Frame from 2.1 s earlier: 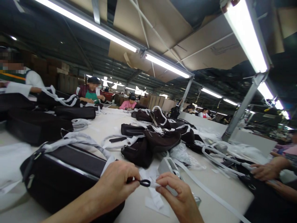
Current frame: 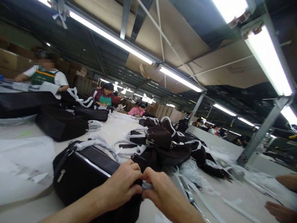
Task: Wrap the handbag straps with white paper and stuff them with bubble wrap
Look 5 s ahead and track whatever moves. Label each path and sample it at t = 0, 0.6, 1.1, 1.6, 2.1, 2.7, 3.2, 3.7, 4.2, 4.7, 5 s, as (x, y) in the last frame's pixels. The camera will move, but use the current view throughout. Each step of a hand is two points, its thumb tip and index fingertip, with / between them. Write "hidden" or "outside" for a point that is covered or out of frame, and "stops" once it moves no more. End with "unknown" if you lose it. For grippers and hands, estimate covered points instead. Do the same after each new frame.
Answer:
black handbag with paper-wrapped straps: (88, 177) (88, 177) (87, 174) (89, 169) (89, 169) (89, 168) (88, 170) (88, 171) (91, 169) (86, 168) (86, 167)
white paper sleeve: (148, 185) (149, 182) (157, 181) (157, 180) (155, 177) (155, 179) (156, 182) (156, 179) (155, 179) (154, 175) (150, 172)
left hand: (141, 193)/(146, 187) (140, 185)/(144, 185) (138, 180)/(142, 184) (134, 183)/(141, 182) (139, 179)/(142, 182) (140, 179)/(141, 183) (136, 180)/(141, 179) (140, 176)/(142, 186) (139, 173)/(143, 180) (136, 173)/(139, 179) (137, 174)/(140, 183)
right hand: (149, 194)/(144, 186) (144, 191)/(137, 168) (145, 185)/(142, 179) (144, 175)/(141, 178) (145, 179)/(146, 175) (143, 178)/(144, 181) (143, 182)/(144, 178) (145, 178)/(142, 176) (142, 176)/(141, 172) (142, 175)/(142, 171) (140, 172)/(141, 171)

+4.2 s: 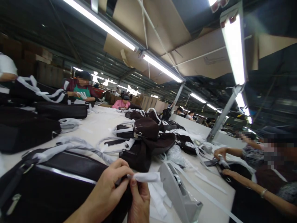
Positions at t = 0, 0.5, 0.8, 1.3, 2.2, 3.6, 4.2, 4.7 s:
black handbag with paper-wrapped straps: (58, 192) (50, 192) (49, 190) (48, 189) (78, 177) (52, 185) stops
white paper sleeve: (147, 177) (145, 174) (141, 172) (139, 171) (139, 175) (135, 172) (133, 170) (134, 169)
left hand: (128, 178)/(134, 184) (125, 177)/(129, 183) (126, 179)/(130, 188) (121, 185)/(126, 189) (124, 177)/(125, 188) (123, 173)/(121, 185) (122, 175)/(118, 187) (118, 175)/(117, 185)
right hand: (132, 179)/(131, 173) (132, 177)/(132, 172) (130, 176)/(131, 172) (128, 173)/(135, 168) (140, 178)/(142, 170) (145, 194)/(143, 203) (123, 176)/(121, 186) (120, 178)/(122, 176)

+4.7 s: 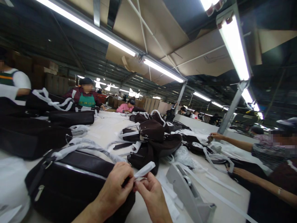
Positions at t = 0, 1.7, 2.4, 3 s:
black handbag with paper-wrapped straps: (74, 185) (76, 180) (77, 183) (80, 182)
white paper sleeve: (145, 170) (143, 168) (145, 167) (143, 164)
left hand: (131, 175)/(131, 185) (126, 173)/(128, 171) (129, 171)/(132, 176) (135, 184)/(138, 186)

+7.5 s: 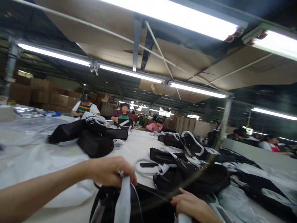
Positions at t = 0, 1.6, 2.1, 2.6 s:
black handbag with paper-wrapped straps: (137, 206) (124, 214) (146, 221) outside

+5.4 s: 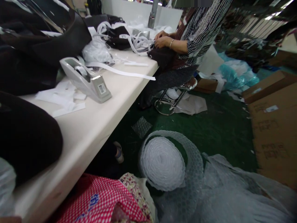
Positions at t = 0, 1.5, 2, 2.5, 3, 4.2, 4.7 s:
bubble wrap sheet: (183, 189) hidden hidden (185, 140) (127, 142) (184, 119) (178, 123)

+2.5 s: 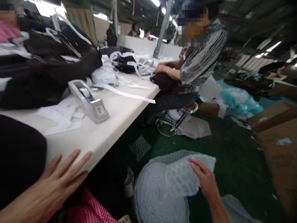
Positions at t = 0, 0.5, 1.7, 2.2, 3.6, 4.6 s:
bubble wrap sheet: (186, 177) (92, 219) (180, 161) (172, 169) (145, 186) hidden
right hand: (191, 164)/(186, 161) (118, 168)/(108, 198) (228, 124)/(199, 112) (165, 134)/(172, 138) (144, 160)/(147, 152) unknown

